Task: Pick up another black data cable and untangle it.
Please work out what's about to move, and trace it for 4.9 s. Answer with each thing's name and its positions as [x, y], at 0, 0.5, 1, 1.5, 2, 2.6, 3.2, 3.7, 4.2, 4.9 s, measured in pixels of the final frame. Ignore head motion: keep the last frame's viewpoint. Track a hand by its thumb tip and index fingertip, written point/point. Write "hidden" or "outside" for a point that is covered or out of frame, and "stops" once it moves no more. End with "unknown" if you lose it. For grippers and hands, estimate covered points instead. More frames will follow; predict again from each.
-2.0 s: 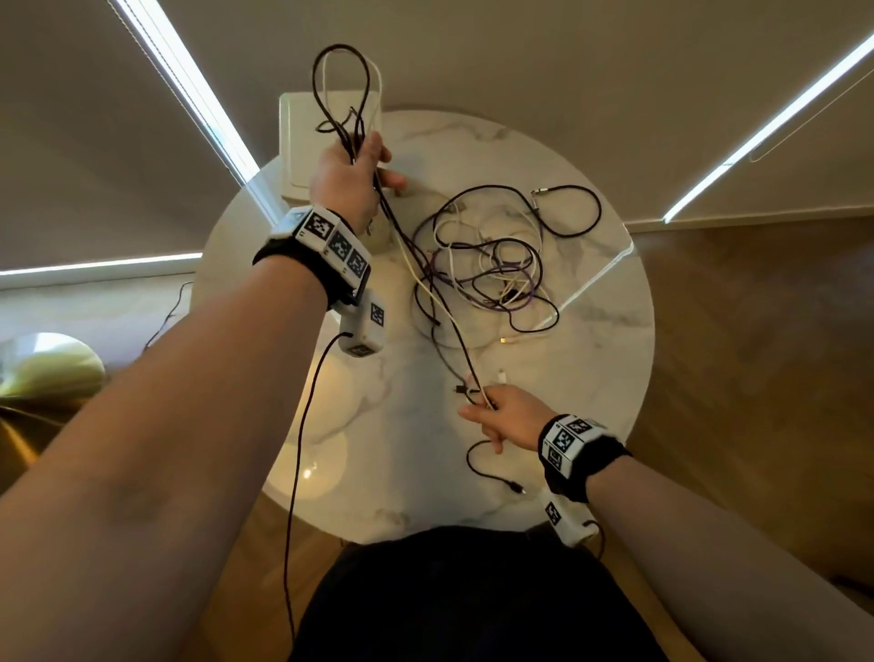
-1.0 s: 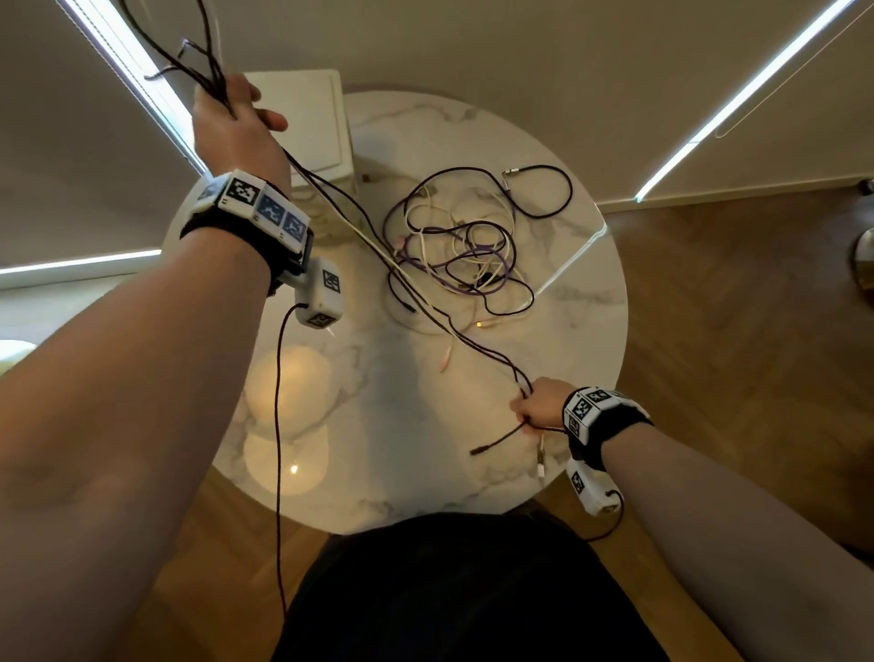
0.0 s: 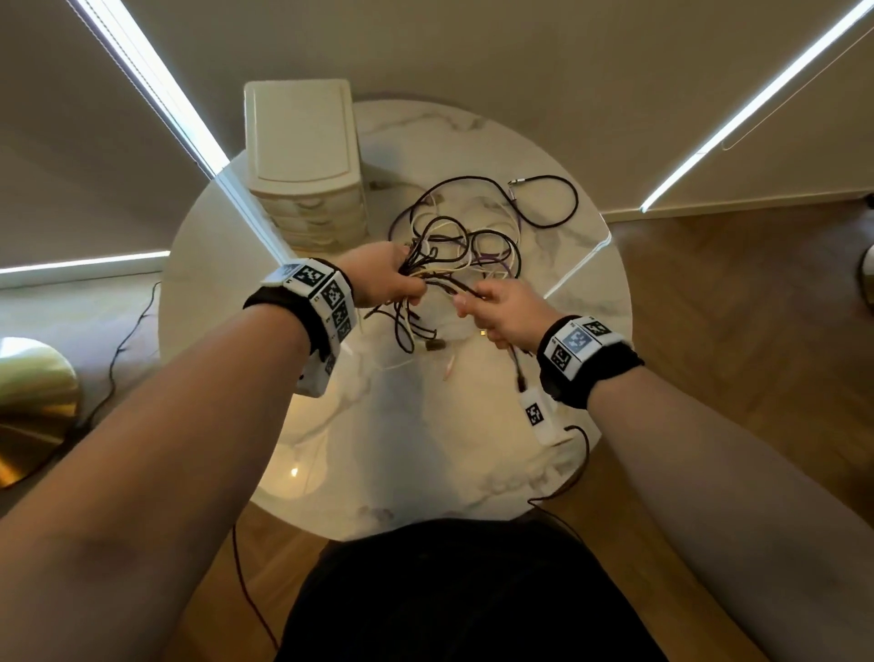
bundle of black and white cables: [417, 284] [410, 321] [438, 295] [448, 319] [422, 282] [421, 335] [427, 344] [427, 343] [426, 346] [432, 337]
black data cable: [490, 264] [490, 264] [490, 264] [490, 264] [490, 264] [490, 264] [490, 264] [495, 243] [489, 249] [451, 214]
purple data cable: [461, 281] [461, 281] [461, 281] [461, 281] [461, 281] [461, 281] [461, 281] [461, 281] [470, 214] [436, 202]
white data cable: [467, 243] [467, 243] [467, 243] [467, 243] [467, 243] [467, 243] [467, 243] [467, 243] [467, 243] [448, 222]
left hand: [425, 291]/[409, 296] [405, 221]/[406, 253] [414, 213]/[410, 243] [404, 227]/[390, 254] [334, 155]/[360, 182] [358, 219]/[373, 230] [372, 228]/[388, 241] [374, 231]/[390, 243] [376, 233]/[393, 246] [409, 227]/[406, 238]
right hand: [455, 293]/[462, 314] [516, 398]/[526, 409] [429, 287]/[414, 287] [424, 312]/[478, 232] [432, 297]/[435, 329] [445, 308]/[443, 338] [494, 287]/[492, 272] [475, 296]/[483, 284] [488, 289]/[483, 283] [462, 225]/[454, 221]

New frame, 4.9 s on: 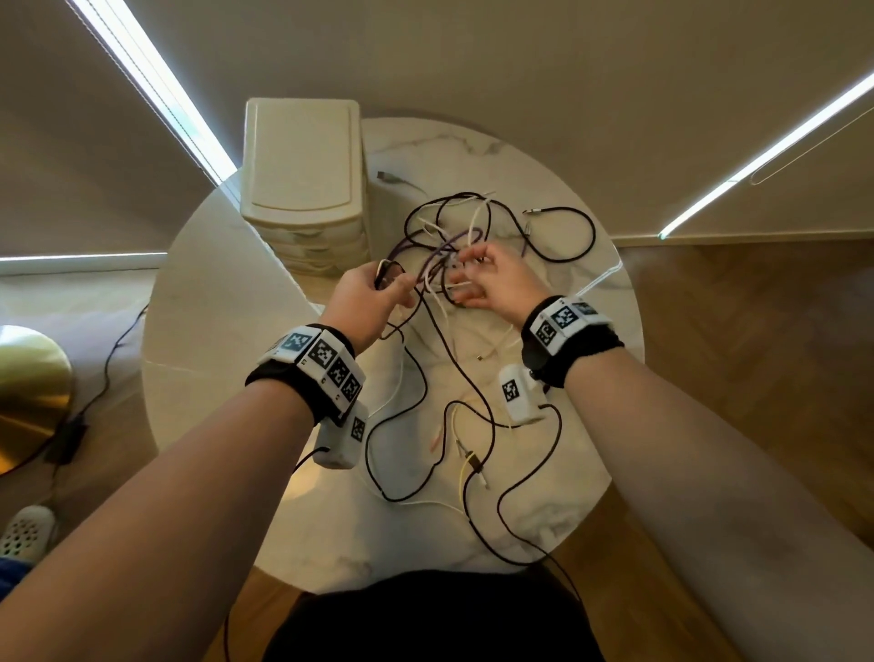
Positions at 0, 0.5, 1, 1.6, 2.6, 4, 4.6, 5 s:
bundle of black and white cables: [426, 388] [427, 383] [426, 385] [469, 378] [466, 395] [472, 360] [452, 368] [470, 367]
black data cable: [457, 252] [461, 269] [493, 257] [450, 292] [448, 231] [387, 198] [402, 243] [414, 277]
white data cable: [453, 259] [455, 277] [455, 277] hidden hidden [454, 293] [462, 294] [480, 309]
left hand: [409, 268]/[407, 277] [383, 279]/[390, 296] [383, 260]/[399, 287] [447, 250]/[441, 257] [480, 247]/[467, 267] [425, 189]/[414, 191] [350, 224]/[354, 239] [382, 236]/[373, 258]
right hand: [468, 265]/[459, 261] [488, 307]/[477, 293] [489, 220]/[486, 217] [447, 256]/[448, 280] [464, 190]/[446, 201] [463, 280]/[463, 282] [514, 231]/[503, 259] [512, 293]/[502, 297]

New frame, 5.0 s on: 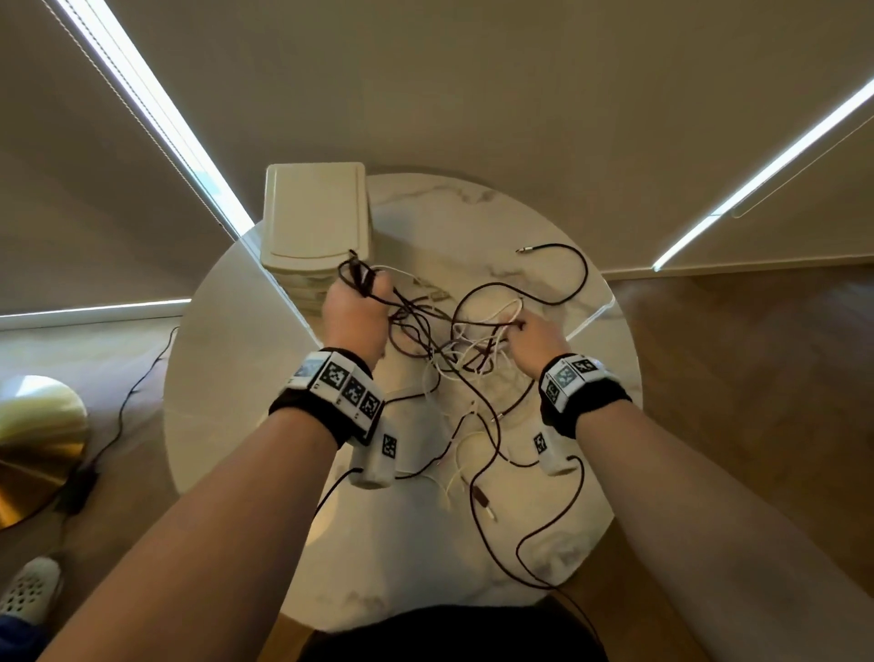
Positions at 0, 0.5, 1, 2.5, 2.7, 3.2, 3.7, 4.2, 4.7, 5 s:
bundle of black and white cables: [471, 393] [462, 400] [440, 383] [469, 393] [473, 361] [470, 392] [450, 384] [452, 392] [469, 405] [454, 396]
black data cable: [417, 311] [385, 302] [379, 291] [410, 210] [380, 134] [458, 220] [411, 272] [425, 307] [413, 301] [447, 300]
purple data cable: [426, 338] [457, 341] [449, 281] hidden [430, 335] stops
white data cable: [478, 338] [473, 328] [457, 274] [429, 348] [425, 359] stops
left hand: [387, 277]/[379, 297] [360, 263]/[355, 289] [338, 269]/[339, 294] [427, 243]/[449, 268] [391, 188]/[420, 212] [419, 266]/[430, 276] [349, 271]/[370, 277] [385, 277]/[391, 291] [408, 279]/[419, 300] [383, 276]/[403, 292]
right hand: [509, 325]/[500, 329] [488, 319]/[482, 335] [479, 291]/[472, 300] [435, 320]/[431, 324] [468, 326]/[460, 347] [431, 301]/[419, 300] [550, 356]/[554, 350] [467, 266]/[461, 285] [401, 344]/[410, 330] [439, 308]/[428, 302]

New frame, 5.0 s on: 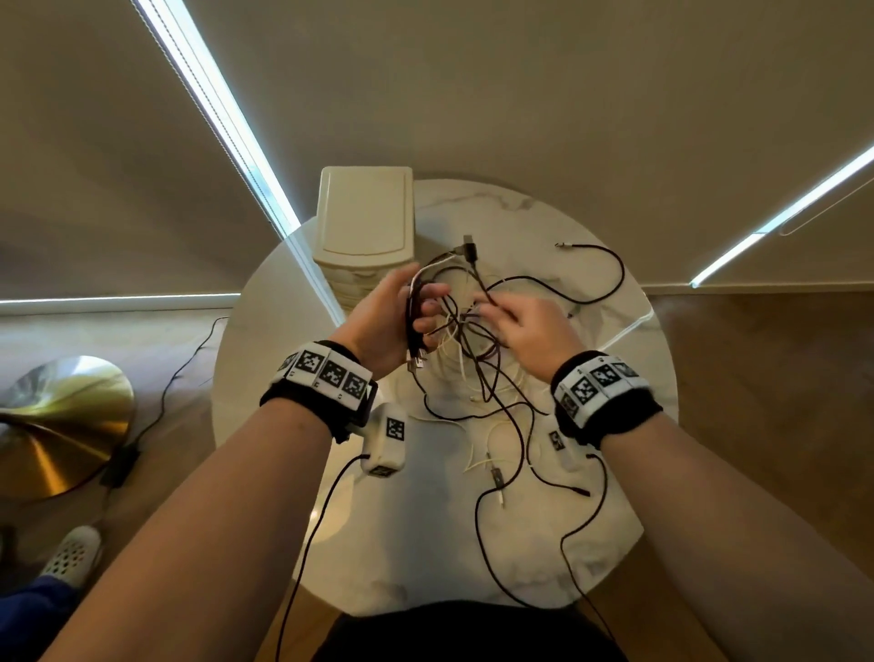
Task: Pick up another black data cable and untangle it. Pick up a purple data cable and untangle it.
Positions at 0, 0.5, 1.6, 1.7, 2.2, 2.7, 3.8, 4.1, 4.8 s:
bundle of black and white cables: [492, 393] [481, 385] [475, 324] [478, 320] [462, 305] [445, 333] [419, 395] [441, 438] [480, 409]
black data cable: [489, 300] [472, 330] [475, 324] [478, 320] [462, 305] [445, 333] [419, 395] [441, 438] [480, 409]
left hand: [430, 274]/[448, 290] [457, 303]/[481, 316] [353, 251]/[364, 273] [345, 250]/[360, 272] [492, 270]/[479, 295] [368, 217]/[360, 231] [350, 237]/[344, 249] [460, 294]/[453, 328] [459, 254]/[456, 289]
right hand: [481, 307]/[470, 302] [470, 295]/[466, 315] [501, 345]/[518, 369] [521, 325]/[526, 362] [476, 295]/[470, 325] [479, 409]/[496, 432] [494, 493]/[515, 483] [482, 431]/[509, 377] [460, 366]/[470, 382]

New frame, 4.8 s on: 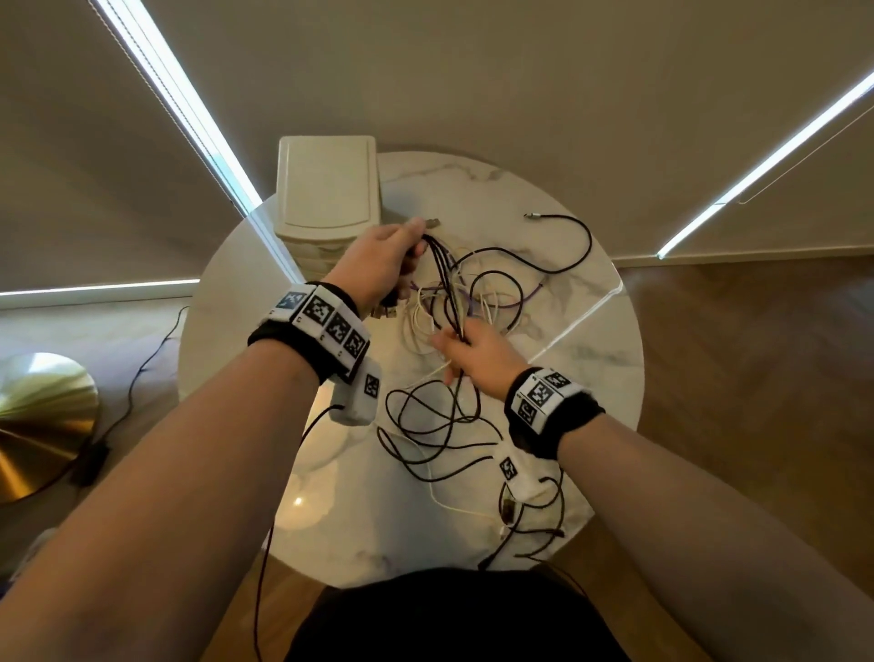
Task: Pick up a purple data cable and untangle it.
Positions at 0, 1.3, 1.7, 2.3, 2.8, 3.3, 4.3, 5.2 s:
bundle of black and white cables: [451, 375] [430, 401] [441, 372] [443, 376] [438, 394] [424, 416] [425, 409] [437, 353]
black cable with silver plug: [516, 255] [516, 255] [516, 255] [508, 254] [513, 256] [487, 250] [491, 195] [467, 252]
left hand: [423, 219]/[421, 255] [397, 247]/[408, 274] [411, 251]/[419, 281] [412, 263]/[421, 289] [413, 267]/[425, 282] [420, 255]/[439, 265] [388, 233]/[389, 259] [441, 197]/[429, 229]
right hand: [430, 334]/[441, 351] [515, 269]/[510, 275] [545, 234]/[547, 211] [536, 247]/[537, 243] [503, 220]/[490, 219] [466, 241]/[459, 239] [497, 224]/[491, 232] [479, 282]/[473, 293]

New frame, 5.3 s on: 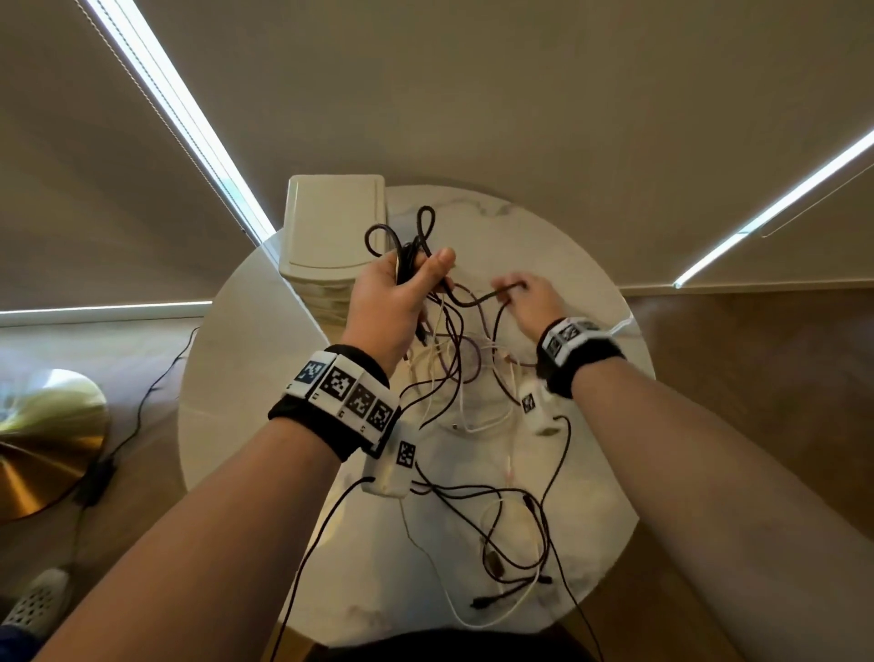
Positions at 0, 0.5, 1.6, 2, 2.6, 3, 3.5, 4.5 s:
bundle of black and white cables: [437, 410] [420, 421] [414, 438] [406, 449] [428, 420] [441, 419] [482, 417] [436, 363]
black cable with silver plug: [485, 296] [456, 341] [483, 316] [478, 396] [466, 379] [490, 381] [493, 391] [435, 365]
left hand: [443, 255]/[437, 280] [441, 266]/[434, 291] [373, 290]/[385, 310] [380, 278]/[392, 292] [424, 284]/[435, 357] [402, 298]/[420, 330] [407, 263]/[433, 289] [303, 228]/[336, 235]
right hand: [504, 283]/[488, 293] [457, 376]/[458, 401] [508, 215]/[503, 215] [516, 319]/[518, 327] [433, 323]/[403, 283] [438, 309]/[421, 292] [431, 288]/[433, 319] [461, 434]/[461, 442]

